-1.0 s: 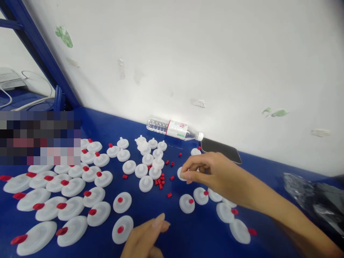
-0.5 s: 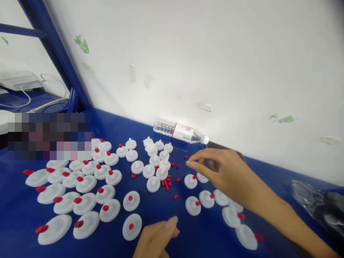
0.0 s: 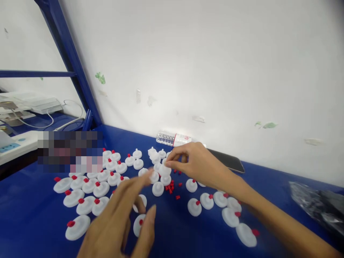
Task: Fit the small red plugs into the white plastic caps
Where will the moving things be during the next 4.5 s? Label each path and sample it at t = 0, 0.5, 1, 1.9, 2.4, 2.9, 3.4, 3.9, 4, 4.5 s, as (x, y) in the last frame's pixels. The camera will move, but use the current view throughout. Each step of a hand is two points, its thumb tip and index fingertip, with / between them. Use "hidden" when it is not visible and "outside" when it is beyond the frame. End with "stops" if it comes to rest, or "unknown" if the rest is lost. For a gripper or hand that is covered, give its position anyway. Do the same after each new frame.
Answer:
white plastic cap: (165, 169) (156, 192) (193, 194) (185, 193) (182, 192) (158, 194) (159, 196) (177, 224) (189, 232) (206, 233)
small red plug: (186, 164) (186, 164) hidden hidden hidden hidden (166, 188) (187, 207) (191, 211) (209, 228)
right hand: (166, 164)/(166, 169) (185, 154)/(184, 154) (189, 164)/(189, 165) (190, 192)/(188, 193) (179, 191)/(178, 193) (171, 191)/(170, 189) (168, 196)/(169, 195) (190, 245)/(180, 233) (201, 248)/(193, 245) (194, 234)/(196, 214)

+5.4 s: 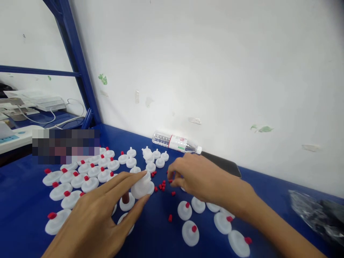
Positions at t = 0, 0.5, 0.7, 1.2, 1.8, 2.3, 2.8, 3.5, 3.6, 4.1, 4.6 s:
white plastic cap: (142, 186) (140, 185) (140, 186) (143, 197) (179, 193) stops
white plastic cap: (150, 188) (150, 188) (150, 188) (150, 188) (150, 188) (149, 185) (137, 187) (138, 192) (138, 192) (141, 197) (136, 190)
small red plug: (170, 181) (158, 177) (152, 174) hidden hidden hidden hidden hidden hidden (178, 188) (178, 188)
small red plug: (170, 218) (170, 218) (170, 218) (170, 218) (170, 218) (170, 218) (170, 217) (151, 186) hidden hidden hidden
left hand: (147, 192)/(145, 172) (144, 192)/(145, 172) (144, 191)/(148, 172) (156, 206)/(153, 181) (146, 193)/(148, 175) (142, 189)/(143, 173) (146, 189)/(142, 173) (147, 194)/(144, 176) (148, 195)/(144, 177) (151, 200)/(148, 184) (147, 193)/(144, 174)
right hand: (175, 181)/(170, 185) (166, 180)/(166, 186) (154, 176)/(155, 181) (153, 202)/(144, 206) (173, 191)/(174, 191) (150, 180)/(148, 185) (183, 209)/(175, 214) (151, 187)/(152, 190) (147, 187)/(152, 189) (144, 192)/(148, 189) (145, 181)/(147, 180)

